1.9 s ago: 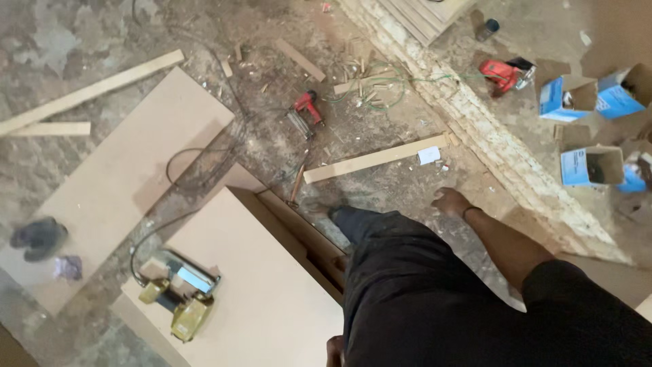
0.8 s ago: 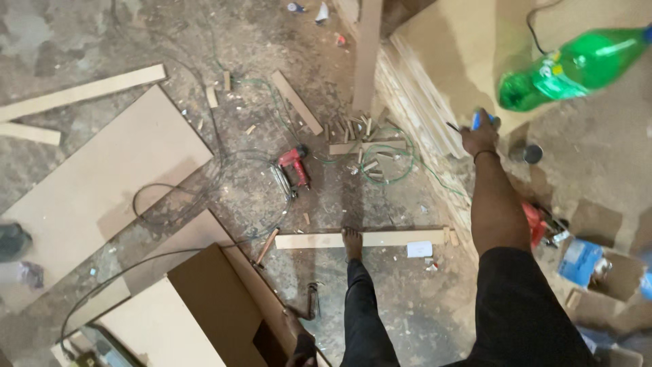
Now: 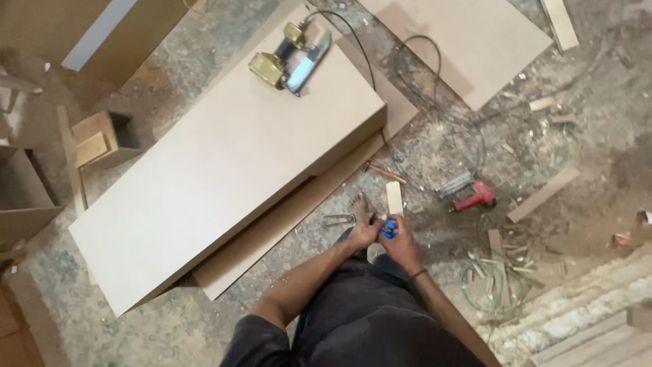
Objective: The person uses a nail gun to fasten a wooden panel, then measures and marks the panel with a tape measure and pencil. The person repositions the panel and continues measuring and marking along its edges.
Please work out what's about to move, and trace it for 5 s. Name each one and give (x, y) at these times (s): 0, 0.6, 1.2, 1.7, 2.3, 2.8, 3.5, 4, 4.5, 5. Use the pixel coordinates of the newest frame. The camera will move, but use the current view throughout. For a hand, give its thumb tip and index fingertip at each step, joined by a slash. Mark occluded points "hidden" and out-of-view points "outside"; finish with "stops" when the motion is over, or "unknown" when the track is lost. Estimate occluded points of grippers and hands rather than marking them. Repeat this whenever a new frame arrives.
blue tape measure: (388, 228) (347, 171) (356, 194) (360, 222) (292, 133) (301, 145) (302, 153) (307, 156) (309, 159) (312, 159)
left hand: (394, 214)/(389, 216) (340, 160)/(337, 143) (366, 185)/(362, 187) (361, 207)/(374, 216) (300, 121)/(290, 114) (311, 139)/(301, 133) (306, 147)/(304, 142) (309, 149)/(307, 145) (312, 153)/(311, 150) (316, 152)/(313, 149)
right hand: (375, 229)/(387, 212) (342, 178)/(348, 169) (361, 181)/(370, 180) (370, 195)/(374, 192) (375, 81)/(379, 84) (387, 97)/(389, 101) (395, 101)/(396, 106) (393, 96)/(395, 99) stops

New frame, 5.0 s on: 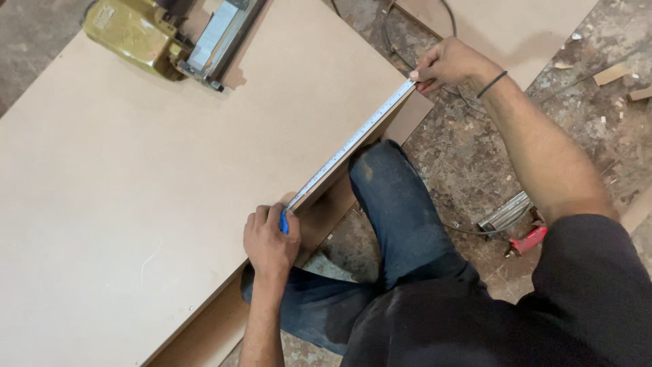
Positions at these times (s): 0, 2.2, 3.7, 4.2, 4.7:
blue tape measure: (282, 222) (211, 282) stops
left hand: (289, 211)/(283, 205) (219, 280)/(217, 274) stops

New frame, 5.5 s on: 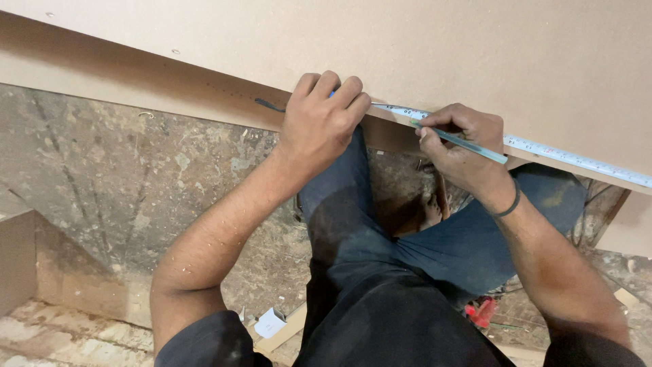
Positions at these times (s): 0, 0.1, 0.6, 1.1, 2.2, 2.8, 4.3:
blue tape measure: (341, 99) (341, 98) (342, 96) (345, 94) outside (87, 19) outside
green pencil: (461, 143) (463, 142) (473, 146) (475, 131) (475, 101) (520, 149) (533, 167)
left hand: (355, 102)/(352, 103) (355, 101)/(351, 103) (353, 102)/(355, 101) (355, 105)/(359, 101) (117, 0)/outside (107, 27)/(108, 20) outside
right hand: (423, 124)/(426, 122) (425, 123)/(427, 120) (430, 126)/(432, 121) (424, 115)/(443, 102) (437, 106)/(470, 69) (474, 141)/(501, 129) (472, 122)/(507, 102)

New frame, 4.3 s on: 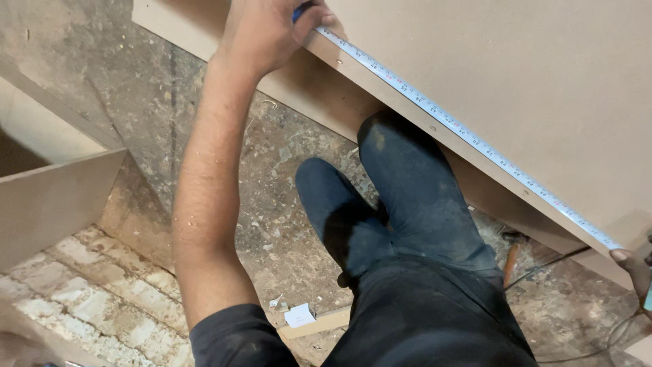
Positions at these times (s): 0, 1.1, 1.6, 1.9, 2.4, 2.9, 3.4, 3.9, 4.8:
blue tape measure: (301, 14) (324, 55) (392, 95) (391, 98) (396, 95) (397, 97) stops
green pencil: (649, 297) (630, 302) (639, 295) (595, 260) (484, 172) (479, 170) (483, 171) (483, 169) (497, 165)
left hand: (324, 14)/(318, 8) (353, 65)/(345, 46) (402, 105)/(410, 103) (396, 105)/(410, 104) (409, 107)/(415, 101) (411, 110)/(413, 107) (410, 112)/(410, 110) (415, 113)/(411, 111) (409, 108)/(416, 105)
right hand: (599, 232)/(640, 227) (586, 251)/(624, 248) (589, 248)/(627, 246) (614, 258)/(637, 260) (444, 147)/(448, 143) (446, 139)/(451, 137) (448, 139)/(453, 137) (448, 138)/(453, 134) (461, 135)/(476, 126)

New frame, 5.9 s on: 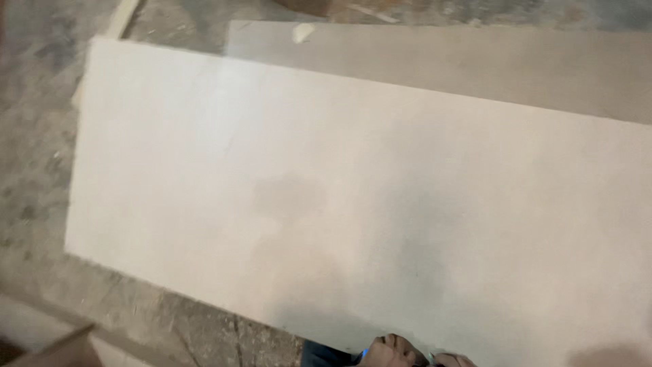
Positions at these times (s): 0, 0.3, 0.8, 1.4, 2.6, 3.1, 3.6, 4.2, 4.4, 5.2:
blue tape measure: (371, 355) (388, 359) (388, 365) (405, 355) (233, 290) (253, 300) (273, 290) (273, 292) (271, 295) (269, 297)
green pencil: (432, 360) outside outside outside hidden (480, 366) (416, 353) (342, 339) (328, 318) (324, 318)
left hand: (407, 362)/(407, 351) outside/(395, 365) outside/(398, 361) (408, 360)/(411, 348) (249, 290)/(243, 288) (271, 307)/(266, 302) (285, 296)/(283, 295) (284, 296)/(282, 296) (282, 299)/(281, 299) (280, 300)/(279, 300)
right hand: (426, 346)/(426, 337) outside outside (442, 366)/(444, 351) unknown

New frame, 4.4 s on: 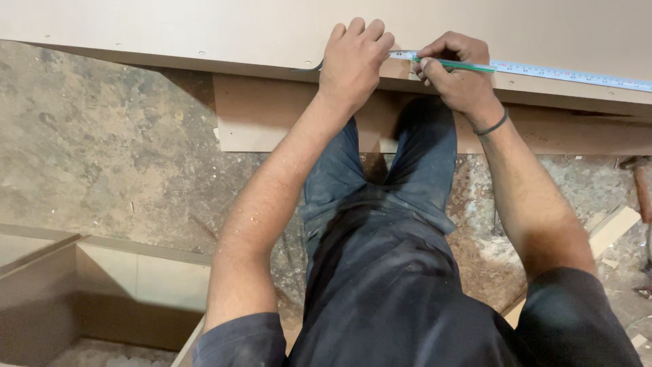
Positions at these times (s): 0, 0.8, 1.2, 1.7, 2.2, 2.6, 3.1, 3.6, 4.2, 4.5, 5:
blue tape measure: (368, 48) (366, 50) (367, 50) (366, 45) (344, 32) (144, 19) (163, 31) (193, 39) (185, 34) (183, 32) (190, 31)
green pencil: (455, 65) (448, 70) (447, 70) (461, 58) (460, 43) (474, 55) (493, 71) (516, 73) (514, 74) (509, 69) (501, 66)
left hand: (386, 51)/(386, 46) (384, 51)/(386, 45) (382, 52)/(384, 48) (381, 44)/(385, 39) (368, 30)/(360, 16) (179, 16)/(157, 10) (186, 33)/(168, 34) (199, 41)/(198, 39) (194, 36)/(194, 28) (194, 30)/(197, 25) (203, 26)/(198, 24)
right hand: (425, 60)/(421, 58) (418, 64)/(417, 60) (418, 66)/(417, 63) (429, 46)/(439, 36) (435, 41)/(443, 27) (450, 52)/(458, 44) (462, 67)/(474, 60) (485, 77)/(494, 66) (485, 75)/(495, 67) (477, 70)/(488, 62) (471, 64)/(485, 54)

